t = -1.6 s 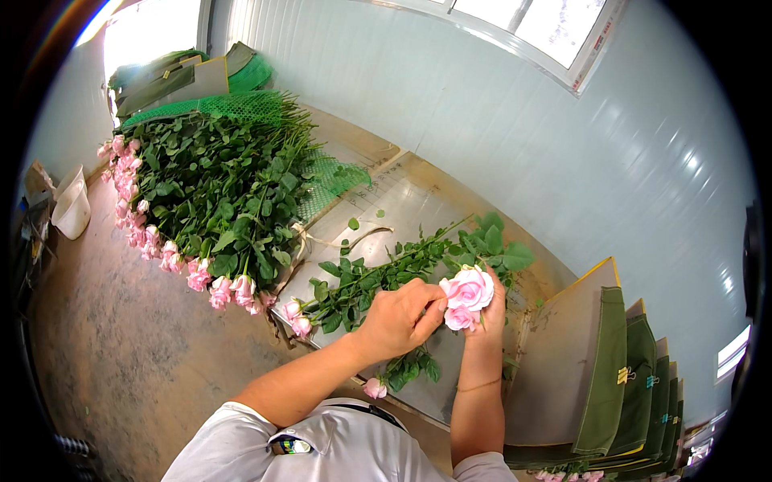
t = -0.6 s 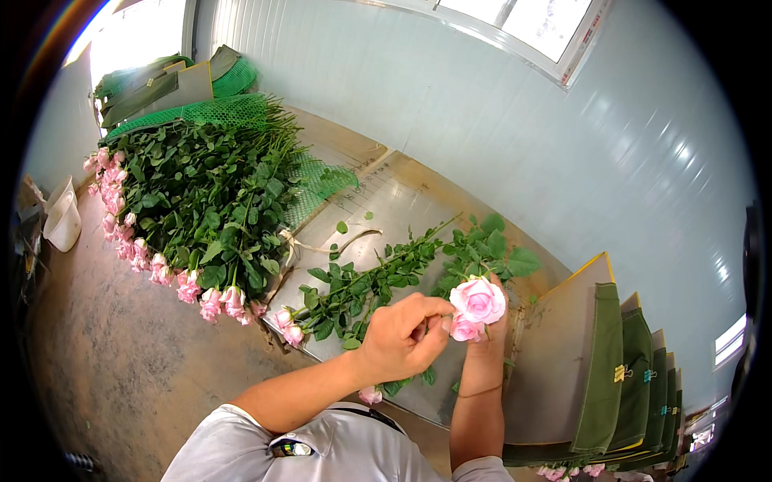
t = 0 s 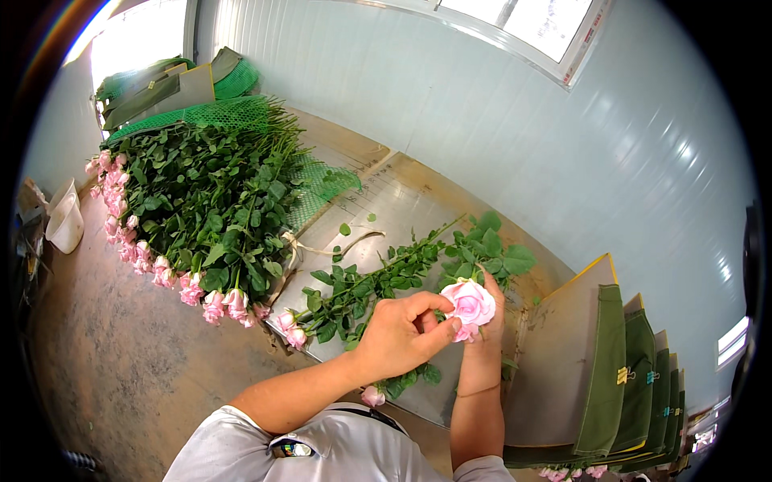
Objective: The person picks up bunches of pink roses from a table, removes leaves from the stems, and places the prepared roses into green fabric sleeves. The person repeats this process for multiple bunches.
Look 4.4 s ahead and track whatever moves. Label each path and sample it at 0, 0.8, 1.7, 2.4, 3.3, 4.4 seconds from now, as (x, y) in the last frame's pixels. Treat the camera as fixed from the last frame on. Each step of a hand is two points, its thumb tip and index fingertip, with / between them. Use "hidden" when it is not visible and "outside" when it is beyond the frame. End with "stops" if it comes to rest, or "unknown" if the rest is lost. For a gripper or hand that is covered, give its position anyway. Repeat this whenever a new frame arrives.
small bunch of pink roses: (478, 282) (469, 281) (454, 279) (452, 283) (469, 283) (545, 373)
single pink rose with leafy stem: (408, 377) (408, 377) (408, 377) (408, 377) (408, 377) (435, 330)
pale rose petal: hidden hidden hidden (411, 286) (420, 302) hidden
left hand: (455, 324)/(449, 314) (437, 311)/(433, 314) (418, 299)/(415, 301) (413, 304)/(409, 304) (413, 300)/(408, 296) (393, 372)/(402, 346)
right hand: (488, 273)/(472, 263) (478, 268)/(459, 265) (460, 263)/(441, 265) (456, 265)/(438, 263) (486, 286)/(472, 276) (515, 425)/(523, 406)

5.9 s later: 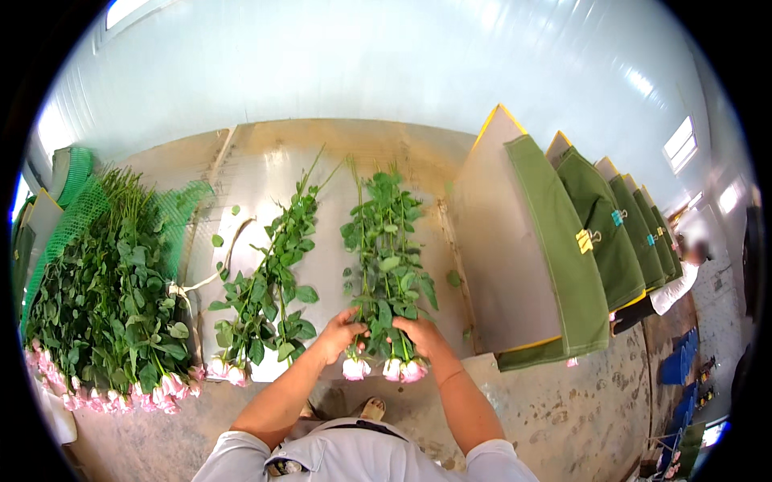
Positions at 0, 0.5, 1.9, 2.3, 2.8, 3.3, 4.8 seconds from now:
small bunch of pink roses: (388, 271) (391, 286) (441, 291) stops
leafy bunch of a few pink roses: (271, 283) (271, 283) (270, 293) (287, 292) (299, 284) (310, 277) (351, 199)
single pink rose with short stem: hidden hidden hidden hidden hidden (260, 317) (268, 296)
left hand: (365, 327)/(363, 309) (377, 332)/(378, 307) (238, 350)/(234, 327) (232, 329)/(249, 320) (285, 357)/(288, 336) (286, 323)/(294, 298) (275, 356)/(263, 327)
right hand: (393, 323)/(389, 316) (395, 329)/(390, 318) (266, 354)/(268, 347) (278, 321)/(276, 319) (321, 335)/(317, 333) (301, 315)/(298, 304) (347, 185)/(337, 197)

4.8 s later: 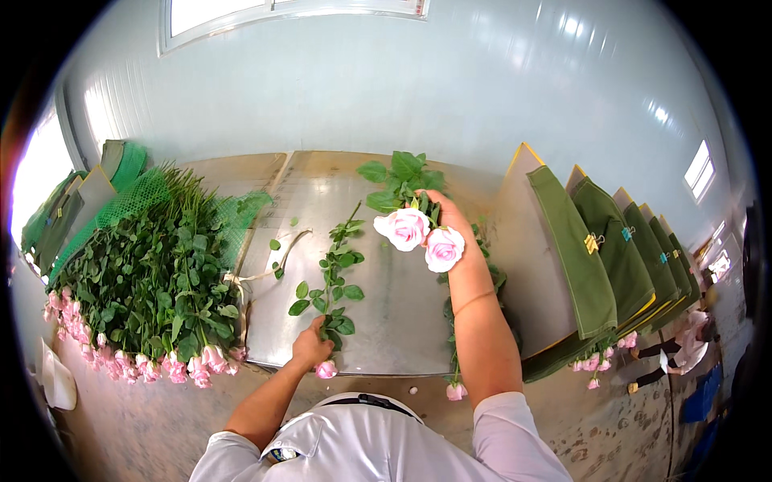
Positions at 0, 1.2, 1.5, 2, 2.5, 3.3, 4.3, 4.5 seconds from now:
leafy bunch of a few pink roses: (413, 214) (454, 225) (448, 232) (434, 242) (437, 247) (413, 236) (493, 302) (479, 294)
single pink rose with short stem: (332, 289) (346, 272) (346, 272) (346, 272) (346, 272) (346, 272) (337, 282) (348, 288)
pale rose petal: hidden hidden hidden (404, 254) (401, 261) (410, 352) hidden hidden
left hand: (329, 344)/(321, 318) (430, 249)/(426, 229) (428, 252)/(428, 234) (411, 259)/(414, 247) (402, 262)/(408, 256) (407, 351)/(410, 350) (336, 336)/(327, 313) (359, 337)/(352, 318)
right hand: (425, 188)/(417, 196) (471, 223)/(461, 216) (464, 222)/(456, 219) (447, 219)/(437, 225) (448, 229)/(435, 241) (425, 214)/(414, 223) (504, 336)/(509, 329) (412, 317)/(405, 315)

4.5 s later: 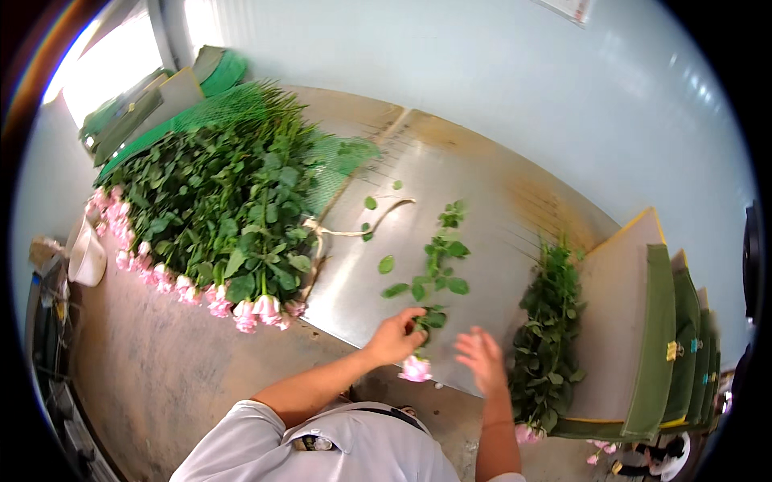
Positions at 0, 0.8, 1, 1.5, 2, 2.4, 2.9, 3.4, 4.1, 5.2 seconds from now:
single pink rose with short stem: (432, 287) (452, 299) (462, 295) (472, 292) stops
thick bunch of pink roses: hidden hidden hidden hidden hidden hidden (274, 228) (304, 231) (465, 282) (403, 281)
right hand: (481, 338)/(474, 330) (442, 351)/(451, 346) (456, 364)/(463, 360) (460, 388)/(463, 386) (444, 389)/(443, 390) (443, 382)/(445, 381) (438, 388)/(438, 377) (362, 294)/(353, 289) (474, 348)/(465, 336) (395, 331)/(398, 321)

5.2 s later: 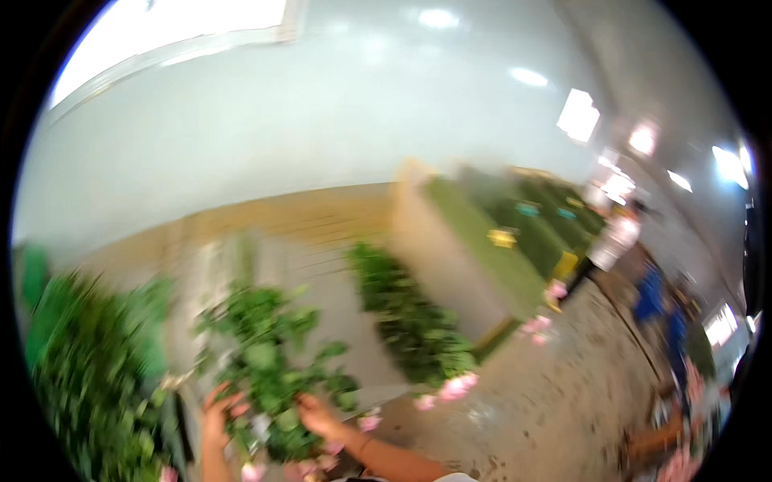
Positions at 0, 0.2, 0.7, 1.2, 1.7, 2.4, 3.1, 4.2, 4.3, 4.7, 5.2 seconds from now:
thick bunch of pink roses: (268, 368) (274, 339) (276, 348) (279, 357) (274, 368) (274, 366) (282, 376) (277, 362) (277, 361) stops
long-stemmed pink rose: hidden hidden hidden (345, 373) (335, 339) (439, 320) (420, 320) hidden hidden hidden hidden
large open pink rose: hidden hidden hidden hidden hidden hidden (280, 423) (301, 283) (298, 263) (320, 252) (384, 284)
pale pink rose: hidden hidden hidden hidden hidden hidden hidden hidden hidden (279, 404) (234, 397)
left hand: (228, 400)/(225, 382) (223, 384)/(218, 377) (304, 339)/(307, 332) (339, 357)/(329, 353) (285, 421)/(260, 403) (256, 407)/(254, 400) (260, 388)/(256, 376) (316, 411)/(301, 387) (313, 410)/(297, 386) (283, 392)/(274, 375) (244, 378)/(251, 373)
right hand: (299, 405)/(294, 397) (310, 413)/(310, 408) (386, 412)/(382, 414) (359, 397)/(353, 400) (343, 350)/(330, 345) (451, 342)/(457, 321) (325, 385)/(313, 394) (299, 262)/(290, 270) (296, 236)/(289, 245) (322, 229)/(312, 244) (400, 277)/(381, 279)

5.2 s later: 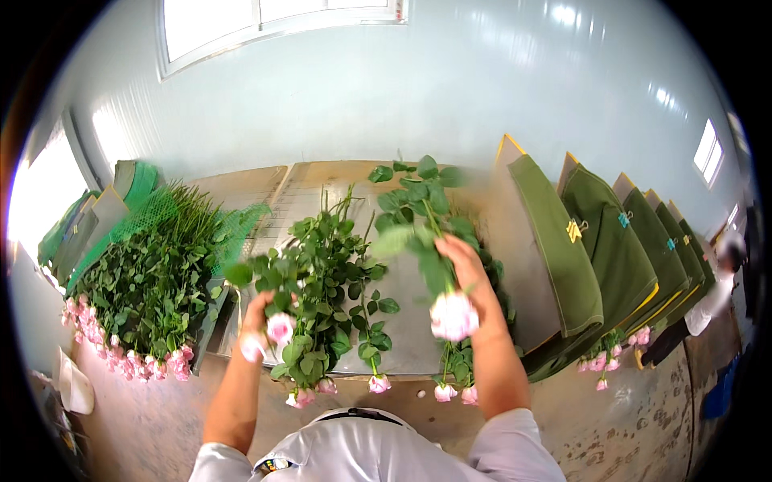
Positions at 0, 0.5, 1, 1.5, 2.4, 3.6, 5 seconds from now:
large open pink rose: (434, 251) (472, 309) (474, 316) (474, 316) hidden hidden hidden
pale pink rose: (258, 304) (280, 291) (376, 303) (385, 300) (405, 315) (417, 233) (648, 277)
small pale pink rosebud stem: hidden hidden hidden (343, 312) (332, 297) (334, 266) (421, 311)
left hand: (273, 292)/(284, 292) (279, 289)/(282, 276) (381, 336)/(373, 315) (351, 327)/(350, 311) (332, 313)/(336, 305) (348, 270)/(352, 268) (421, 358)/(420, 338)
right hand: (447, 246)/(432, 244) (473, 324)/(476, 315) (430, 325)/(429, 320) (397, 319)/(393, 313) (419, 329)/(413, 323) (440, 214)/(426, 212) (631, 335)/(627, 333)

